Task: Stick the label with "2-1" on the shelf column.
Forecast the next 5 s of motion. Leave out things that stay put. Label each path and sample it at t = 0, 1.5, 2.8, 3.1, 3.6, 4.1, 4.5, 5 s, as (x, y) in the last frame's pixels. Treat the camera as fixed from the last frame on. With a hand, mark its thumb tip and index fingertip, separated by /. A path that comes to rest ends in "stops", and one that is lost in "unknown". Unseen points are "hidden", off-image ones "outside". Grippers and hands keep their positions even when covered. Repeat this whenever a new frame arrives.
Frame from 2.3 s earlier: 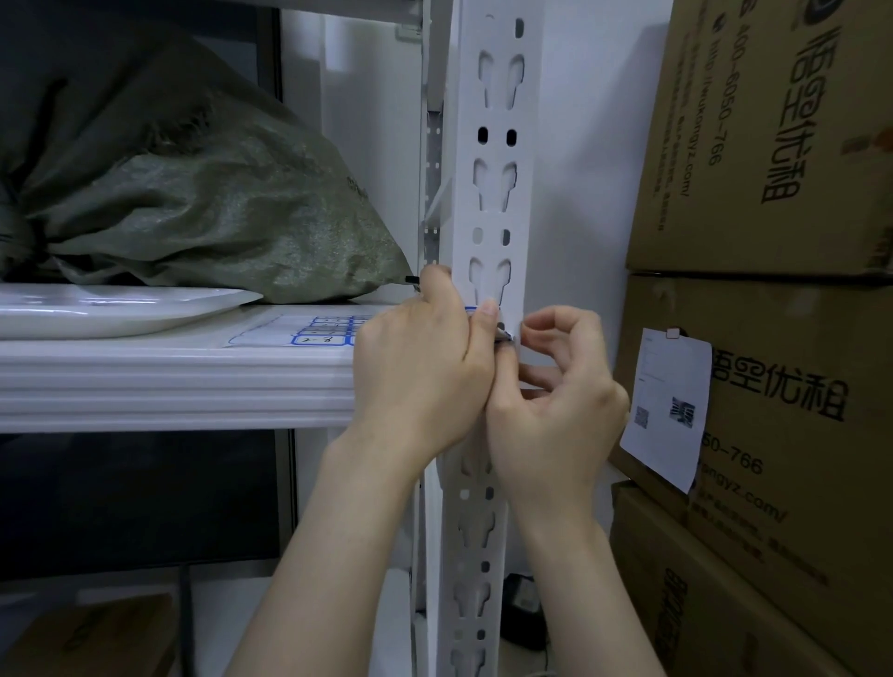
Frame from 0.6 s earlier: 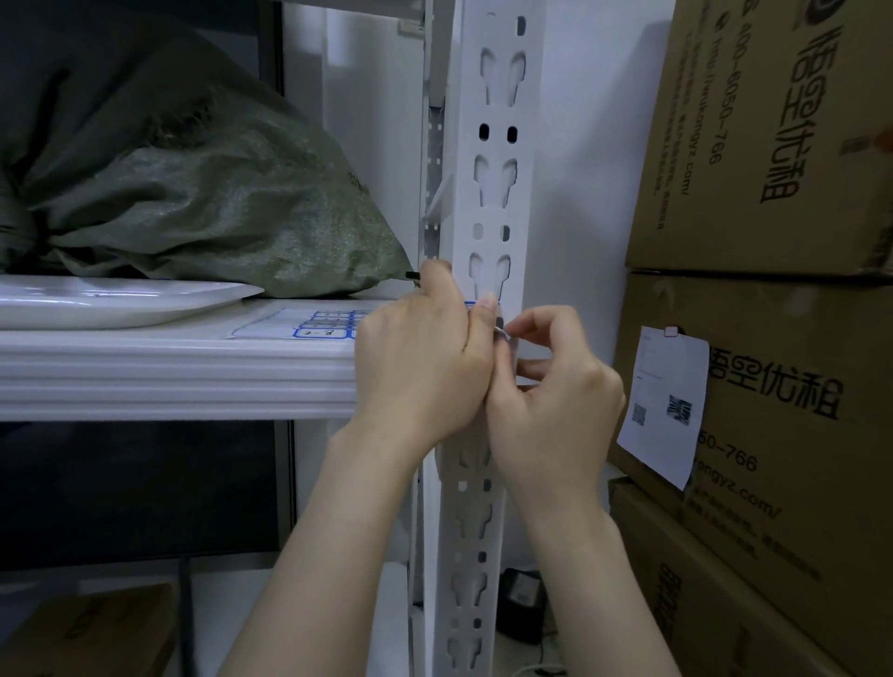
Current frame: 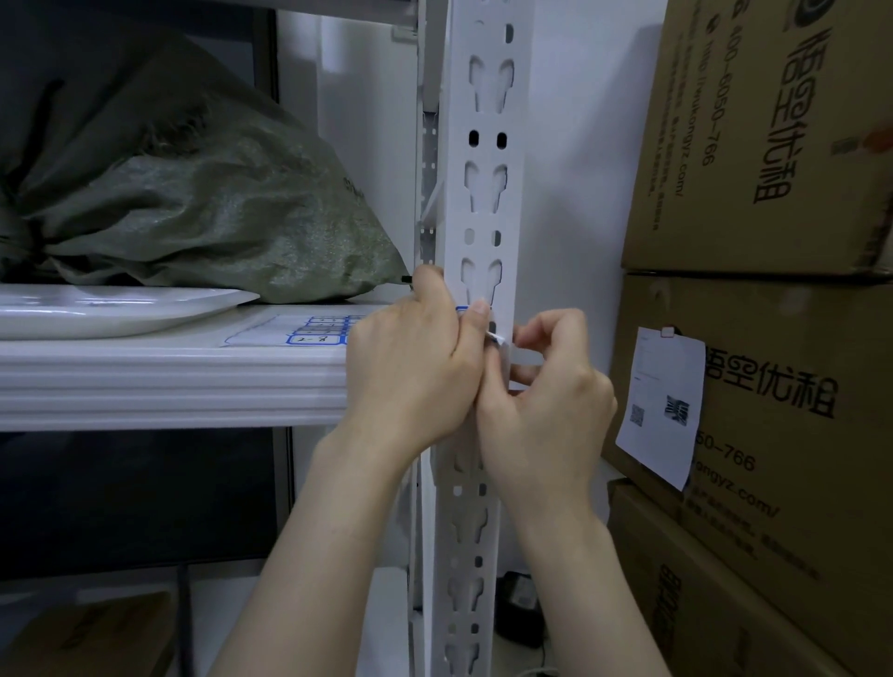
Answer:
small white label with blue border: (495, 335) (493, 337) (498, 327) (492, 327) (489, 327) (476, 323) stops
left hand: (475, 288)/(445, 298) (476, 286)/(443, 296) (459, 278)/(449, 291) (440, 262)/(440, 266) (497, 324)/(490, 328) (481, 312)/(487, 325) (453, 280)/(471, 323) (452, 289)/(479, 325)
right hand: (482, 333)/(507, 335) (486, 333)/(492, 336) (524, 321)/(502, 334) (526, 320)/(499, 343) (507, 322)/(481, 335) (483, 329)/(491, 317) (464, 327)/(484, 315) (479, 329)/(475, 325)

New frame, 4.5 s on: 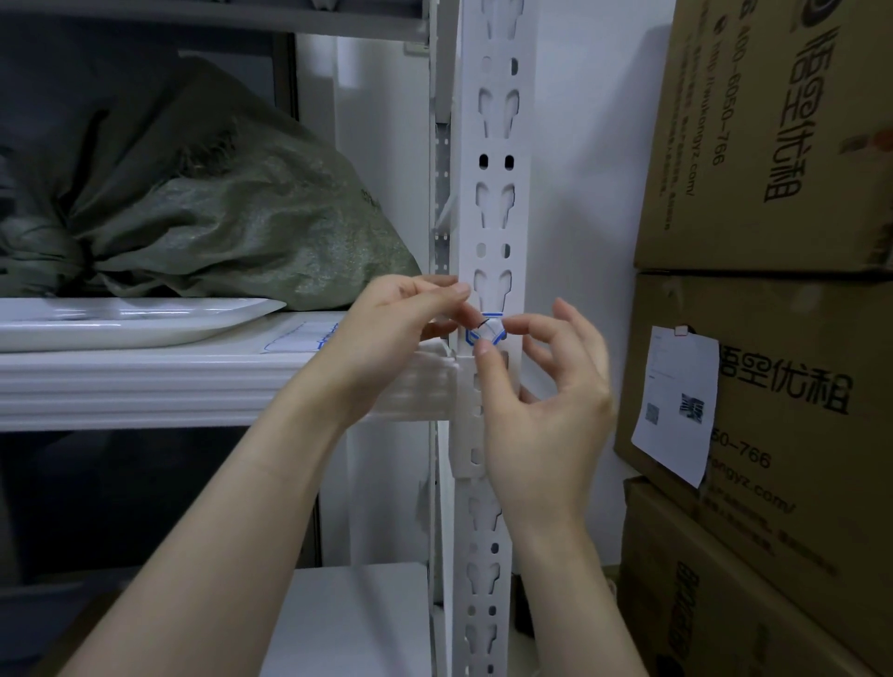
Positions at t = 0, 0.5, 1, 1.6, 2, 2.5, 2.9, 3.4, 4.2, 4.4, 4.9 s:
left hand: (467, 290)/(484, 329) (466, 298)/(491, 331) (489, 349)/(495, 334) (498, 335)/(500, 323) (493, 338)/(497, 335) (490, 342)/(494, 331) (490, 349)/(495, 340) (504, 342)/(501, 336) (496, 339)/(498, 343) (489, 343)/(488, 352) (477, 319)/(472, 331)
right hand: (478, 333)/(496, 322) (492, 334)/(488, 331) (511, 330)/(493, 324) (511, 329)/(497, 325) (496, 335)/(502, 317) (489, 343)/(497, 318) (489, 349)/(493, 343) (495, 347)/(497, 339) (492, 349)/(493, 340) (487, 352)/(517, 334) (447, 374)/(479, 329)

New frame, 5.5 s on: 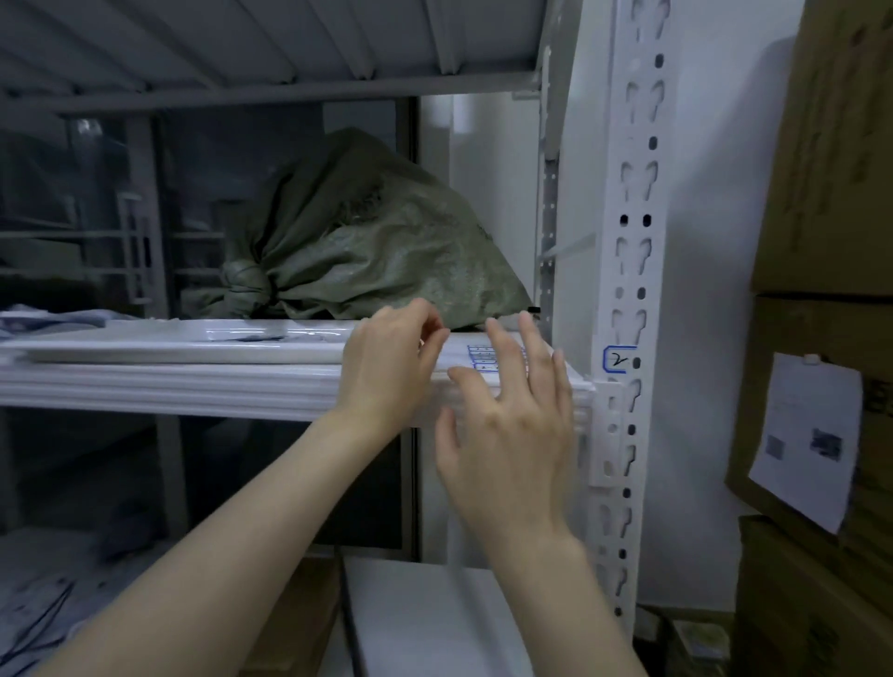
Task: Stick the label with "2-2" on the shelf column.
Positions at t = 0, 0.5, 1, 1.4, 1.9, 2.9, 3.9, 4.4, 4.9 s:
left hand: (443, 327)/(435, 331) (358, 322)/(359, 323) (356, 321)/(365, 317) (475, 316)/(482, 309) (583, 317)/(578, 342) (605, 337)/(581, 364) (610, 335)/(585, 362) (603, 334)/(576, 364) (603, 335)/(572, 361)
right hand: (457, 409)/(455, 387) (400, 415)/(406, 397) (412, 408)/(417, 391) (490, 377)/(492, 363) (627, 364)/(663, 347) (637, 358)/(630, 348) (635, 362)/(638, 340) (635, 364)/(633, 348) (636, 362)/(643, 340)

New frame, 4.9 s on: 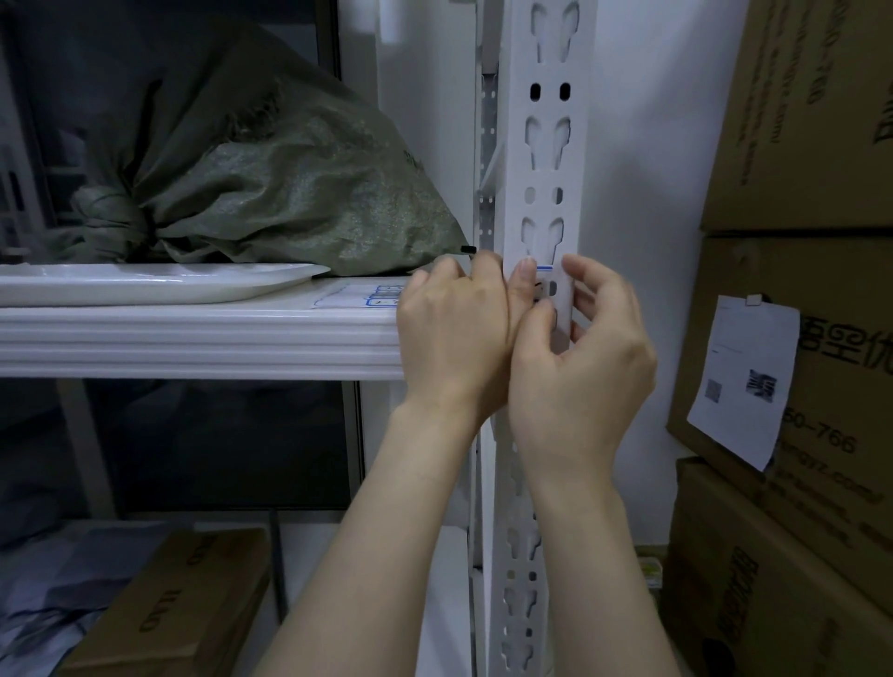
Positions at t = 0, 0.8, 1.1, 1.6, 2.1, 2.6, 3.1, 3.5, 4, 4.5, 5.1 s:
left hand: (513, 254)/(482, 292) (515, 256)/(485, 293) (516, 259)/(484, 296) (520, 260)/(483, 295) (514, 259)/(487, 297) (510, 281)/(487, 301) (505, 283)/(488, 302) (507, 284)/(487, 303) (507, 283)/(485, 301) (505, 283)/(480, 301) (497, 292)/(479, 303)
right hand: (549, 285)/(560, 259) (548, 289)/(540, 269) (549, 289)/(563, 254) (550, 282)/(566, 259) (549, 288)/(531, 283) (557, 302)/(553, 263) (556, 306)/(543, 274) (560, 308)/(557, 265) (552, 307)/(566, 259) (544, 302)/(550, 262) (543, 304)/(567, 260)

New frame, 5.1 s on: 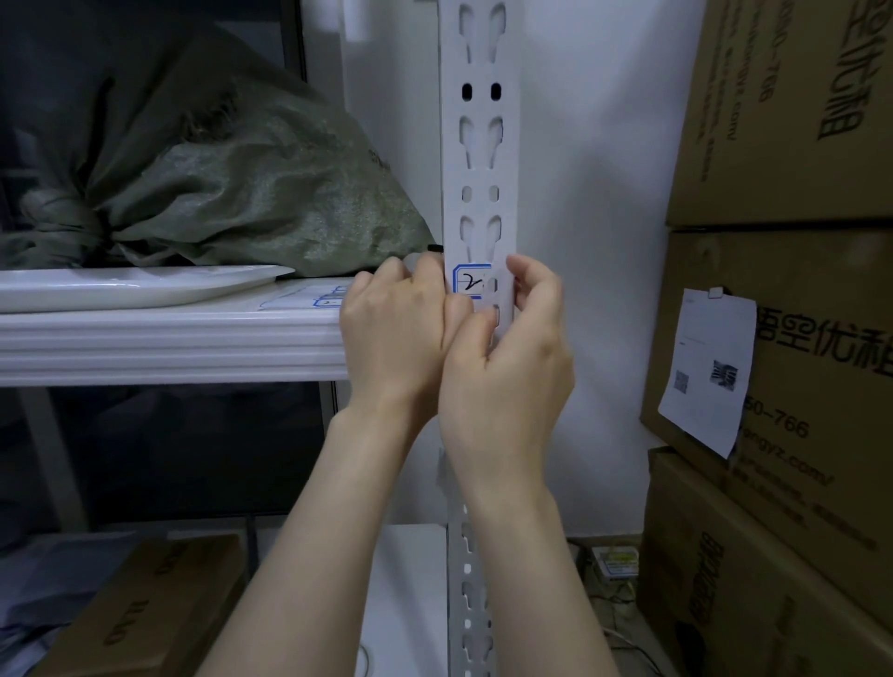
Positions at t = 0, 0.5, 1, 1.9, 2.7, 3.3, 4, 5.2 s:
left hand: (446, 290)/(427, 301) (448, 282)/(427, 300) (445, 283)/(428, 300) (447, 285)/(427, 301) (449, 282)/(429, 302) (445, 289)/(427, 305) (496, 251)/(446, 300) (475, 264)/(445, 302)
right hand: (483, 300)/(507, 257) (485, 303)/(482, 276) (489, 304)/(492, 263) (485, 304)/(485, 262) (488, 306)/(466, 281) (488, 308)/(467, 287) (498, 306)/(476, 320) (497, 310)/(486, 328)

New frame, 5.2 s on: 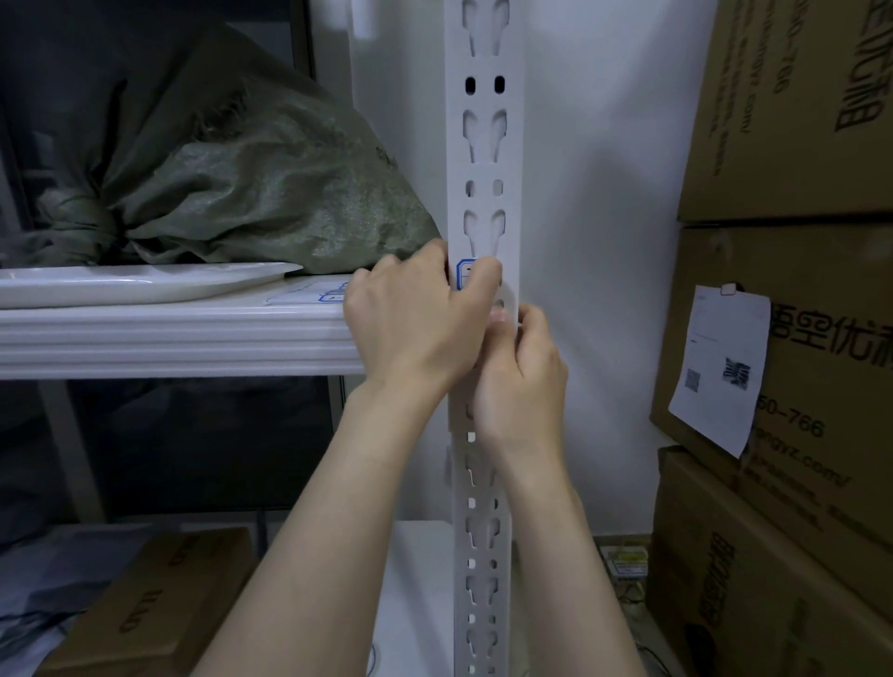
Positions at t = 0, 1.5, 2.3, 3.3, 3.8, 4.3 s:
left hand: (479, 259)/(449, 297) (486, 243)/(446, 296) (495, 248)/(452, 294) (457, 274)/(444, 293) (452, 269)/(445, 294) (451, 269)/(443, 290)
right hand: (501, 305)/(490, 324) (503, 307)/(484, 321) (504, 305)/(483, 323) (513, 266)/(520, 263) (496, 248)/(498, 257) (493, 255)/(498, 264)

